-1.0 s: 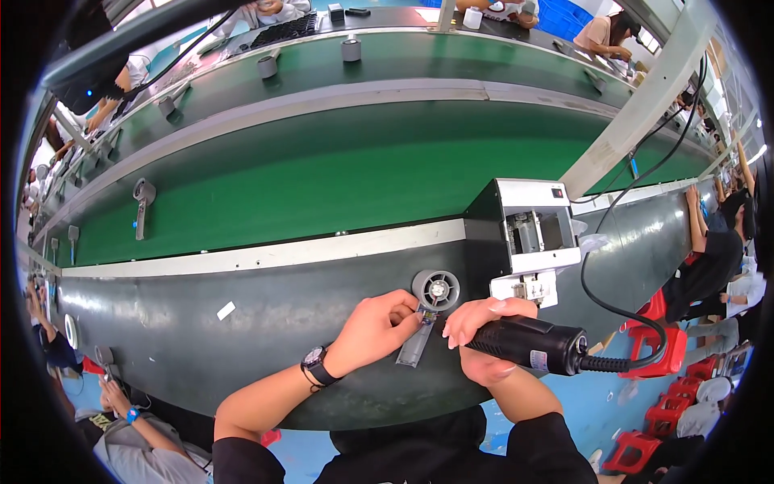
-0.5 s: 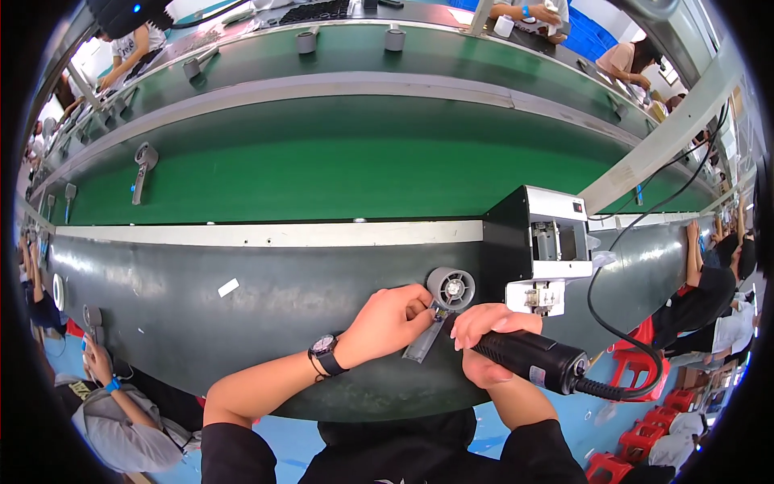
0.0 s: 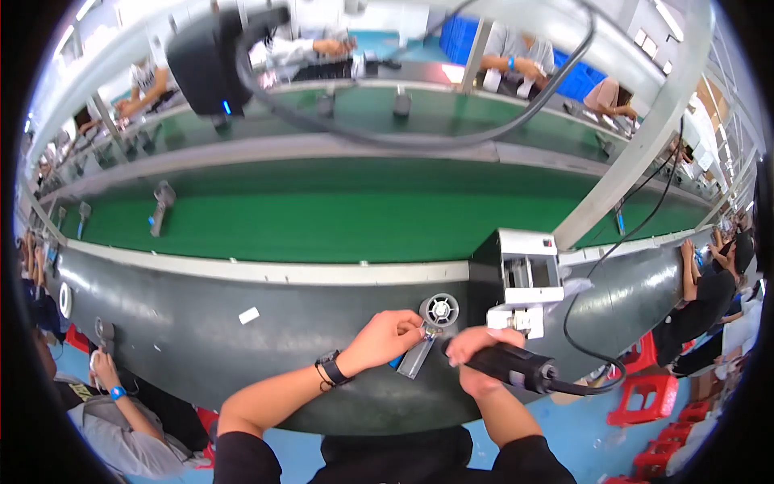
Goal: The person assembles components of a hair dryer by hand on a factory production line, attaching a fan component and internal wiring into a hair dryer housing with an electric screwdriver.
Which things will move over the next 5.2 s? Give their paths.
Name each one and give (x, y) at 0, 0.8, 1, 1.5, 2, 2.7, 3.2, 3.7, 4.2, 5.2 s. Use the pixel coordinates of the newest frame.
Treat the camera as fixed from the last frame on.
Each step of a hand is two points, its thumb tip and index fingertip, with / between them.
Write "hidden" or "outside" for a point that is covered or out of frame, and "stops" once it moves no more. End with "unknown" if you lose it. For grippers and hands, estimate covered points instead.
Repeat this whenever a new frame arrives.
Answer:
grey fan housing with blue battery: (431, 330) (338, 199) stops
black electric screwdriver: (505, 364) (465, 324) (455, 302) (461, 297) (437, 335) (403, 370) (391, 376) stops
left hand: (421, 332)/(419, 328) (407, 328)/(407, 317) (410, 315)/(408, 309) (408, 307)/(397, 311) (453, 450)/(440, 444) (453, 451)/(446, 444) (454, 451)/(449, 445) (452, 450)/(448, 444) (453, 449)/(450, 444) (446, 442)/(459, 442)
right hand: (492, 389)/(494, 331) (435, 338)/(446, 310) (424, 325)/(428, 314) (427, 321)/(437, 314) (399, 353)/(398, 337) (374, 371)/(369, 341) (378, 370)/(357, 358) (381, 371)/(359, 350) (374, 378)/(362, 346) (371, 373)/(363, 338)

